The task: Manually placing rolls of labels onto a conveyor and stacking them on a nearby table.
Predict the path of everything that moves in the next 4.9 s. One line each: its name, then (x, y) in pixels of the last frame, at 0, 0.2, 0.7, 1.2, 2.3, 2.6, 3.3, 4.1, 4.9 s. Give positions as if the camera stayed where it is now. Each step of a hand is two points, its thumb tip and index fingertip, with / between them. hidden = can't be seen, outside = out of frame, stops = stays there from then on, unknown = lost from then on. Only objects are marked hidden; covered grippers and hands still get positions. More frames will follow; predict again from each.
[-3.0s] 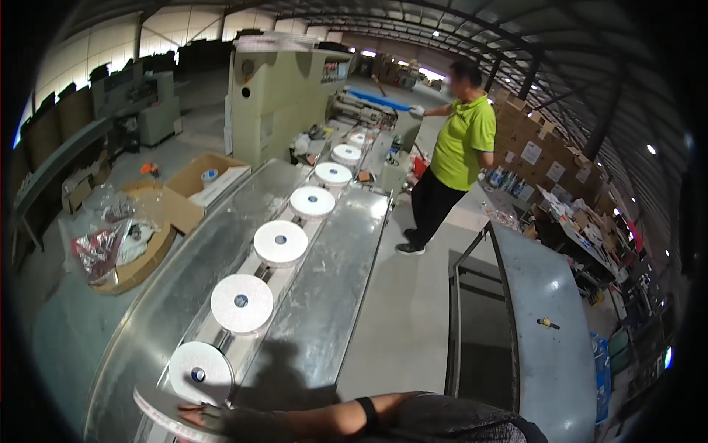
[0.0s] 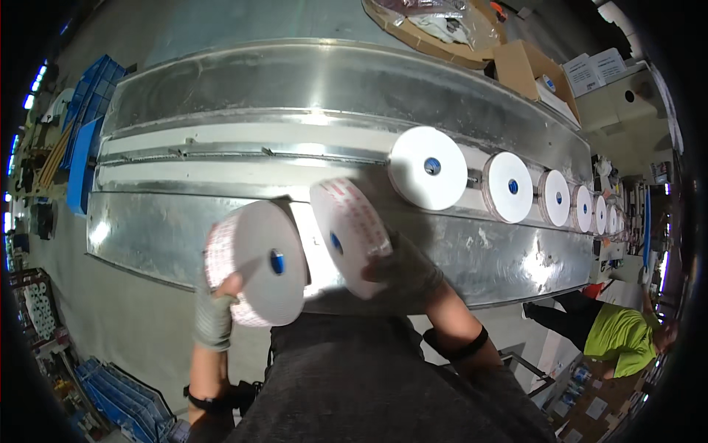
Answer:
short stack of white label rolls: (348, 236) (350, 157) (630, 210) stops
short stack of white label rolls: (269, 262) (260, 253) (265, 239) (310, 149) (629, 205) stops
white label roll with red print: (230, 266) (228, 257) (231, 245) (219, 246) (580, 193) (578, 135) (530, 131) (554, 138) (554, 138)
white label roll marked 3.0 17: hidden hidden hidden hidden hidden hidden hidden (655, 180) (502, 95)
left hand: (246, 276)/(219, 232) (213, 265)/(213, 251) (223, 247)/(220, 222) (173, 248)/(192, 230) (566, 238)/(582, 201) (564, 173)/(583, 154) (532, 164)/(533, 144) (639, 175)/(627, 150) (468, 103)/(441, 97)
right hand: (342, 282)/(343, 207) (314, 206)/(328, 152) (300, 254)/(304, 213) (289, 197)/(303, 146) (647, 213)/(656, 206) (673, 179)/(668, 175) unknown

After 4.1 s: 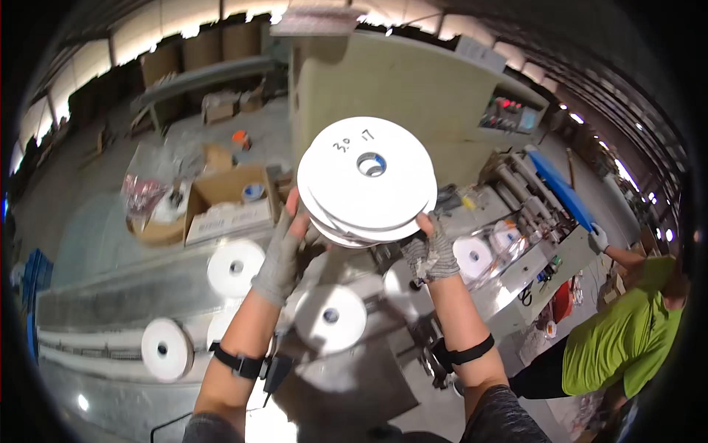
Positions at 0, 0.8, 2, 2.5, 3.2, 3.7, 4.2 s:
white label roll marked 3.0 17: (368, 172) (155, 273) (141, 271) (144, 272) (125, 272) (138, 303) (202, 304)
white label roll marked 3.5: (321, 13) (320, 12) outside hidden hidden hidden hidden
left hand: (301, 219)/(301, 193) (151, 291)/(144, 294) (278, 33)/(279, 32) (181, 266)/(162, 238) (120, 284)/(124, 274) (122, 324)/(150, 308) (146, 356)/(172, 348)
right hand: (402, 226)/(403, 204) (321, 50)/(343, 10) (339, 36)/(330, 4) (368, 15)/outside (202, 315)/(206, 286) (160, 347)/(147, 303) (240, 315)/(237, 298)

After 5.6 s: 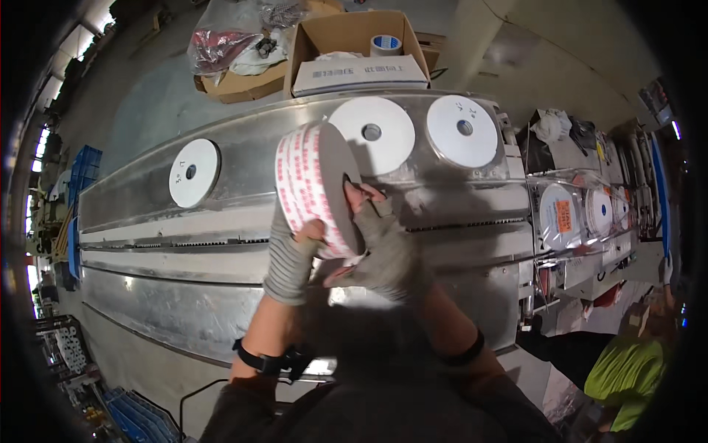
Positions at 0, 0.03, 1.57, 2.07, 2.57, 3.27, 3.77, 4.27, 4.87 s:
white label roll marked 2.0 1.8: (335, 188) (342, 195) (464, 224) (397, 303) (395, 184) (370, 136) (380, 131) stops
white label roll marked 6m17: (313, 190) (320, 198) (349, 228) (348, 299) (359, 318) (337, 327) (368, 285) (453, 262) (445, 281)
white label roll marked 3.0 200: (292, 194) (299, 202) hidden hidden hidden hidden (319, 276) (366, 257) (443, 271)
left hand: (317, 215)/(292, 177) (321, 223)/(301, 186) (291, 248)/(316, 219) (354, 323)/(362, 298) (323, 344)/(334, 317) (313, 354)/(314, 323) (324, 320)/(330, 279) (374, 306)/(359, 261) (418, 317)/(386, 249)
right hand: (326, 273)/(346, 190) (331, 278)/(353, 194) (535, 254)/(494, 220) (394, 359)/(406, 310) (389, 240)/(388, 187) (344, 179)/(351, 135) (406, 271)/(417, 243) (489, 266)/(494, 250) (494, 280)/(488, 255)

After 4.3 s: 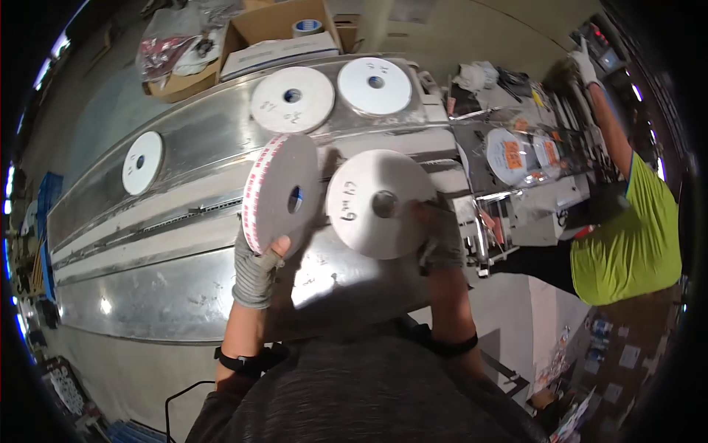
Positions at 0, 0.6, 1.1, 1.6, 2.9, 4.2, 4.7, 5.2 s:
white label roll marked 2.0 1.8: (292, 99) (292, 99) (292, 99) (292, 99) (313, 123) (329, 143) (440, 68) outside
white label roll marked 6m17: (382, 204) (366, 214) (354, 213) (404, 99) (315, 101) (331, 135) (440, 54) hidden
white label roll marked 3.0 200: (280, 194) (361, 204) (351, 207) (277, 133) (322, 119) (332, 141) (433, 64) outside
white label roll with handwriting: (143, 162) (143, 162) (143, 162) (143, 162) (143, 162) (327, 116) (474, 27) hidden
left hand: (290, 236)/(278, 202) (333, 240)/(292, 179) (315, 234)/(300, 199) (248, 146)/(246, 134) (275, 112)/(266, 115) (325, 176)/(336, 133) (369, 164)/(370, 94) (324, 250)/(317, 209)
right hand: (418, 201)/(423, 188) (417, 205)/(410, 186) (419, 188)/(390, 187) (431, 95)/(422, 102) (360, 100)/(354, 103) (371, 144)/(371, 134) (504, 70)/(487, 55) unknown

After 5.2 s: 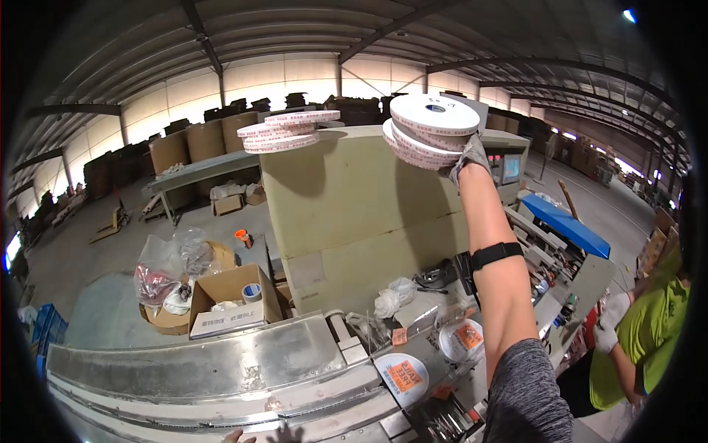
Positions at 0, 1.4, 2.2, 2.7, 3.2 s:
white label roll marked 2.0 1.8: (426, 150) (385, 124) stops
white label roll marked 6m17: (431, 128) (385, 109) stops
white label roll marked 3.0 200: (428, 140) (386, 116) stops
white label roll with handwriting: (434, 112) (383, 100) stops
white label roll marked 3.5: (302, 116) (301, 84) (304, 341) (313, 288) (287, 118)
left hand: outside/(251, 438) outside (272, 390)/(261, 356) (249, 400)/(249, 368) (249, 420)/(250, 408)
right hand: (466, 120)/(445, 120) (324, 94)/(323, 86) (361, 397)/(353, 385) (369, 317)/(366, 317) (317, 111)/(318, 114)

